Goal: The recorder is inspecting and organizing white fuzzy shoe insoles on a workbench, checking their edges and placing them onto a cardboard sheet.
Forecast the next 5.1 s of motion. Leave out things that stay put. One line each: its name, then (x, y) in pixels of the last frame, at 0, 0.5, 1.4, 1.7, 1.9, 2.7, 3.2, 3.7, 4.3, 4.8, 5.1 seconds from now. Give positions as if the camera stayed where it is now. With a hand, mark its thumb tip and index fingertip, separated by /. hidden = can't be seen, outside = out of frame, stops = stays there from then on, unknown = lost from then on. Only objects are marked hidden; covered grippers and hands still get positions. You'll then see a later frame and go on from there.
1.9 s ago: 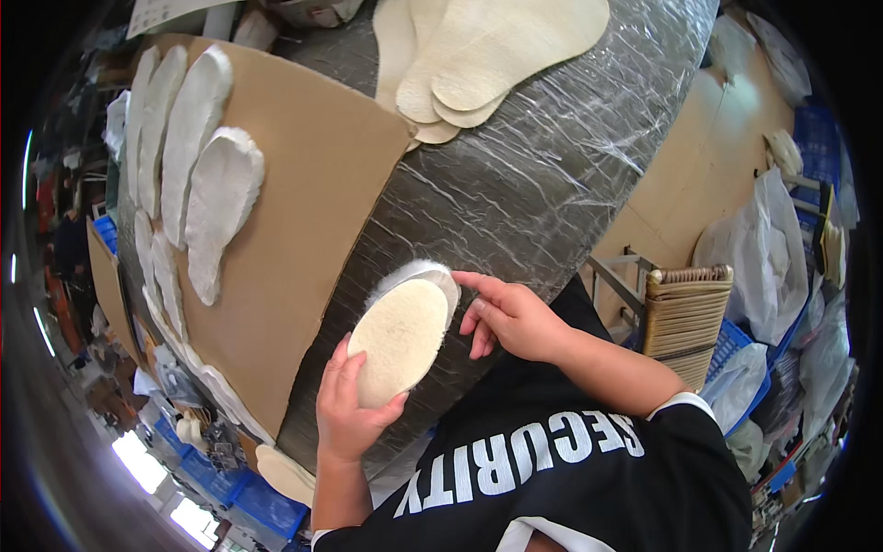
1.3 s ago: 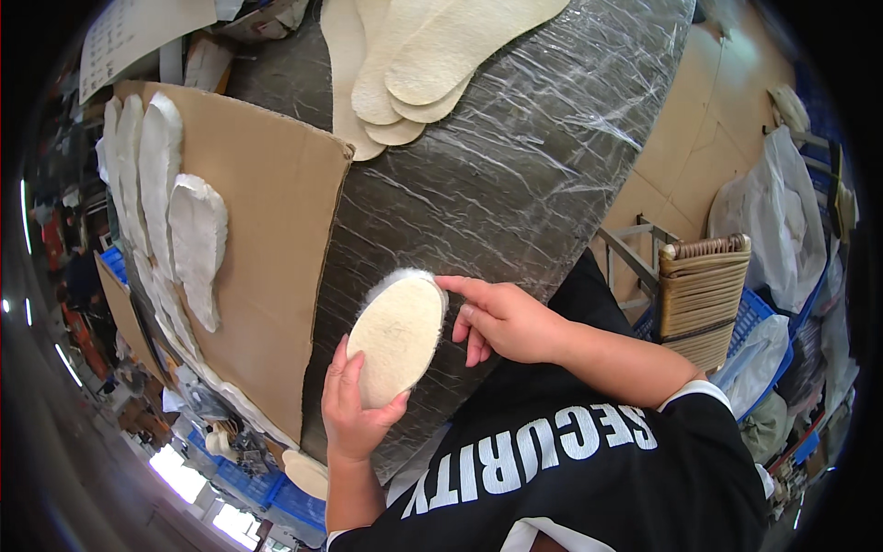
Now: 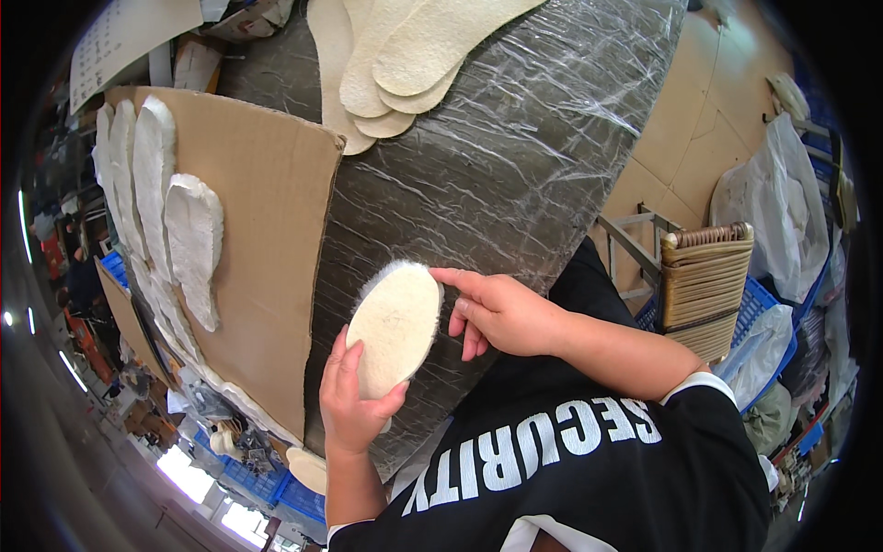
cream insole with white fuzzy lining: (393, 335) (393, 333) (392, 329) (391, 326) (388, 325) (444, 321) (445, 338) (446, 329) (442, 330) (430, 334) (432, 331)
left hand: (399, 384)/(358, 343) (397, 383)/(357, 341) (402, 374)/(358, 335) (397, 374)/(359, 331) (393, 372)/(355, 329) (453, 371)/(411, 328) (423, 376)/(394, 352) (408, 355)/(396, 352) (410, 349)/(398, 346) (403, 370)/(390, 365) (401, 358)/(393, 355)
right hand: (462, 306)/(432, 278) (475, 370)/(432, 341) (470, 375)/(437, 345) (467, 375)/(434, 346) (466, 375)/(430, 343) (504, 351)/(480, 313) (515, 354)/(452, 315) (519, 354)/(458, 304) (496, 366)/(430, 323) (491, 356)/(417, 317) (494, 354)/(418, 311)

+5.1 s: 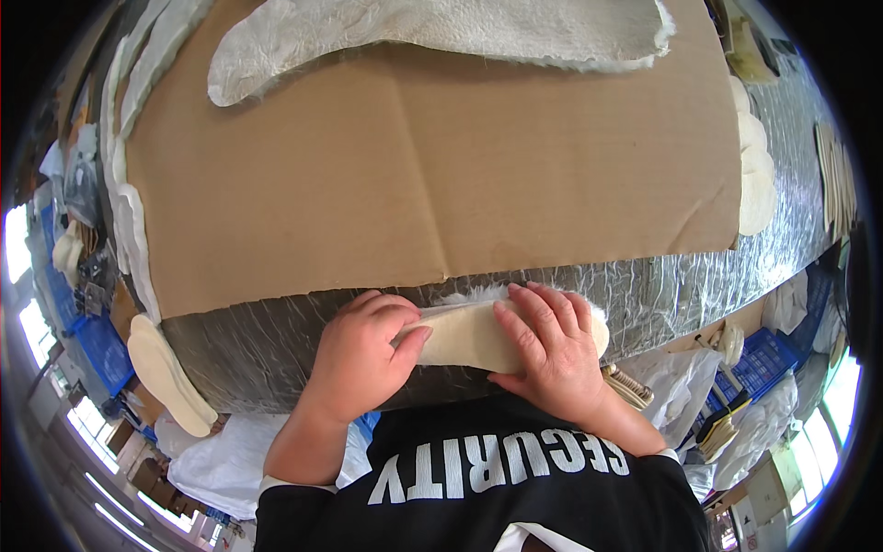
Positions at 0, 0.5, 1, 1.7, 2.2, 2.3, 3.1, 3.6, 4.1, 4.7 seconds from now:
left hand: (421, 333)/(411, 322) (419, 327)/(415, 316) (389, 347)/(386, 326) (414, 328)/(415, 331) (424, 340)/(424, 340) (426, 339)/(428, 339) (417, 339)/(421, 342) (402, 327)/(402, 330) (413, 341)/(411, 343) (415, 347)/(417, 349)
right hand: (502, 381)/(496, 309) (464, 384)/(446, 318) (450, 363)/(409, 319) (472, 358)/(426, 308) (473, 353)/(427, 299) (477, 352)/(428, 297) (469, 350)/(429, 299) (467, 355)/(440, 321) (469, 350)/(436, 309) (472, 351)/(436, 312)

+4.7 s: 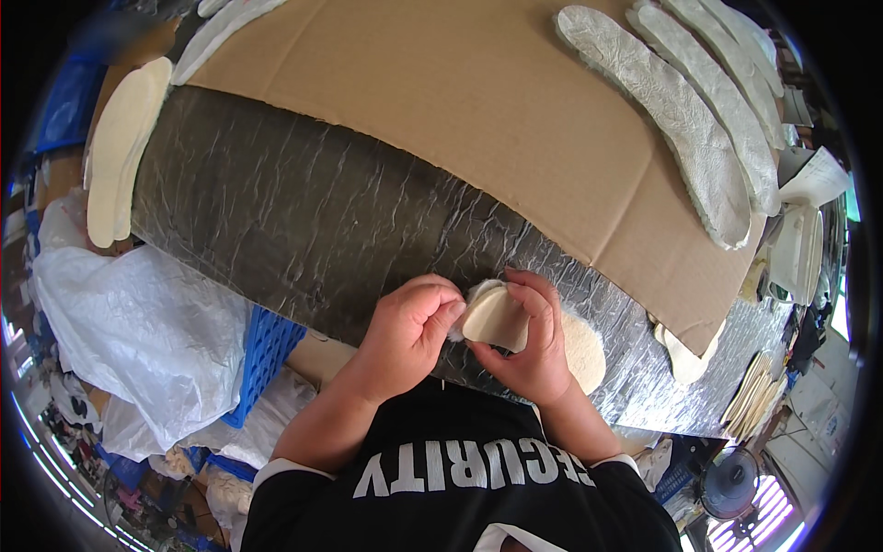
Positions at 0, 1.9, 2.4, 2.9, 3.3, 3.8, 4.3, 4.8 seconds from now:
cream insole with white fuzzy lining: (519, 326) (487, 360) (482, 367) (495, 371) (506, 363) (514, 377) (534, 370) (545, 385)
left hand: (458, 304)/(457, 307) (464, 380)/(467, 348) (460, 378)/(463, 352) (470, 388)/(465, 361) (453, 388)/(457, 383) (483, 396)/(500, 388) (489, 384)/(487, 367) (527, 392)/(519, 379)
right hand: (475, 341)/(509, 286) (504, 364)/(501, 352) (493, 376)/(493, 364) (488, 391)/(492, 369) (508, 394)/(524, 359) (507, 393)/(523, 374) (555, 382)/(565, 360) (553, 394)/(565, 371)

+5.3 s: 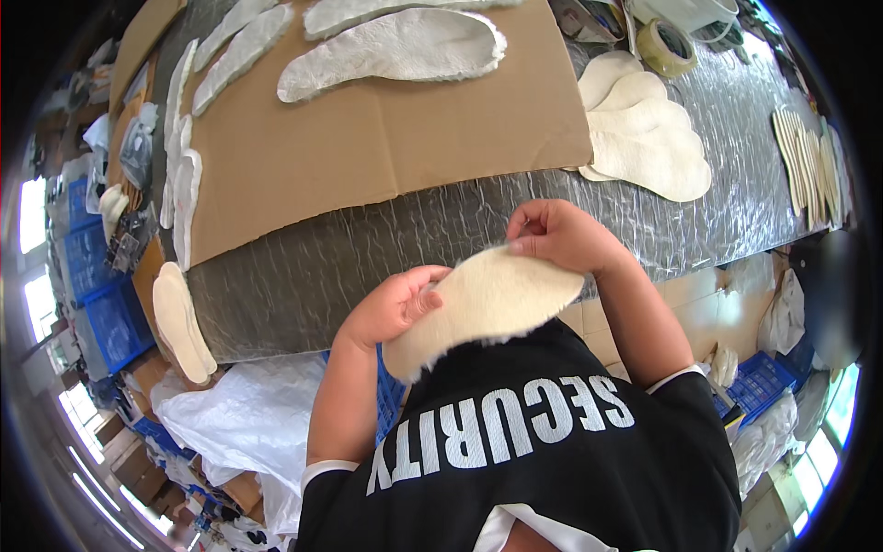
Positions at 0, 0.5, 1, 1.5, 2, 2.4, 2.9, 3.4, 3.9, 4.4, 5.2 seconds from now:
cream insole with white fuzzy lining: (486, 301) (469, 305) (490, 290) (491, 316) (481, 319) (475, 329) stops
left hand: (445, 295)/(451, 286) (448, 290)/(466, 295) (464, 294)/(469, 277) (468, 316)/(472, 311) (457, 327)/(463, 317) (464, 334)/(469, 324) (468, 348)/(477, 342) (465, 355)/(469, 347) (463, 328)/(463, 319) (461, 330)/(461, 324) (467, 336)/(468, 326)
right hand: (508, 254)/(512, 249) (517, 308)/(497, 271) (518, 296)/(504, 271) (487, 300)/(491, 310) (476, 299)/(466, 305) (472, 310)/(464, 317) (480, 336)/(476, 326) (484, 313)/(478, 308) (504, 324)/(479, 318) (506, 352)/(503, 326) (499, 346)/(505, 325)

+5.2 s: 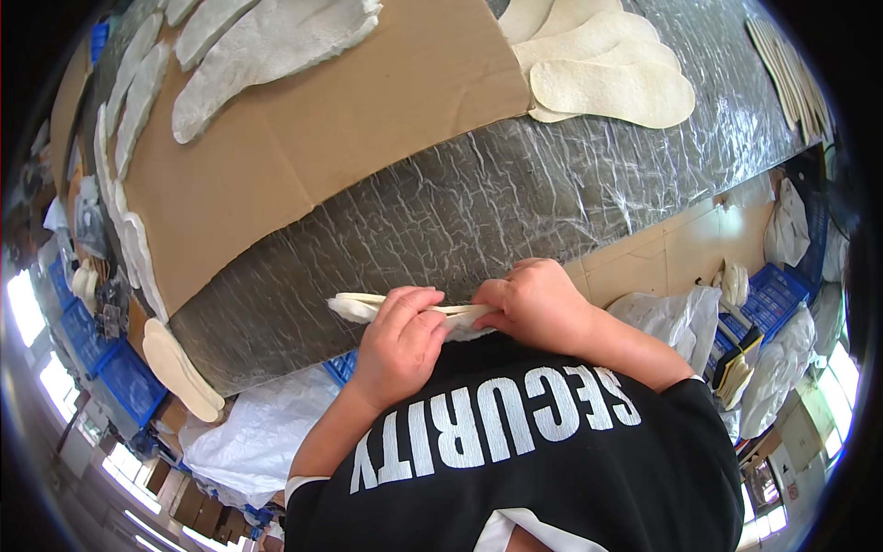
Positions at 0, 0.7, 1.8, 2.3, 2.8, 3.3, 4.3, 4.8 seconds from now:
cream insole with white fuzzy lining: (457, 317) (458, 325) (453, 331) (458, 336) (462, 332) (465, 331) (465, 309) (474, 346)
left hand: (442, 329)/(439, 322) (434, 327)/(431, 324) (403, 330)/(397, 327) (418, 328)/(404, 336) (429, 348)/(409, 320) (427, 340)/(423, 330) (423, 340)/(390, 326) (421, 361)/(422, 354)
right hand: (481, 330)/(484, 307) (485, 330)/(488, 312) (486, 328)/(484, 318) (483, 338)/(491, 327) (487, 333)/(491, 327) (491, 335)/(492, 329) (501, 305)/(490, 296) (499, 346)/(486, 331)

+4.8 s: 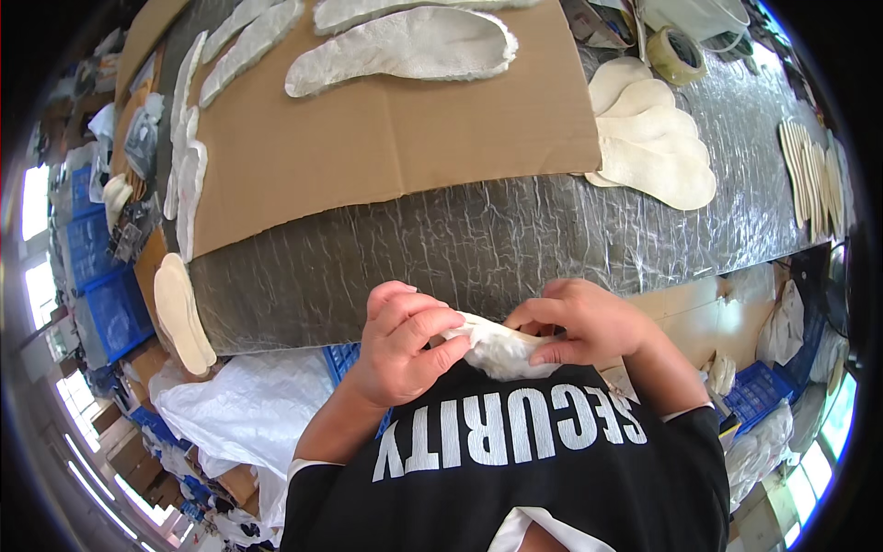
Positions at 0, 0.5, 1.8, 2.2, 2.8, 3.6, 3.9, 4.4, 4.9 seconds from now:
cream insole with white fuzzy lining: (508, 346) (509, 361) (496, 385) (496, 389) (503, 377) (517, 359) (523, 355) (521, 356) (498, 361)
left hand: (458, 350)/(465, 341) (447, 362)/(443, 352) (439, 390)/(441, 385) (445, 387)/(440, 387) (449, 403)/(444, 400) (461, 399)/(442, 391) (438, 390)/(436, 391) (441, 381)/(427, 382) (468, 392)/(449, 392)
right hand: (528, 352)/(518, 338) (465, 342)/(482, 348) (475, 374)/(480, 373) (478, 410)/(494, 385) (486, 395)/(497, 379) (510, 390)/(503, 379) (511, 381)/(506, 371) (510, 381)/(508, 370) (485, 390)/(488, 368)

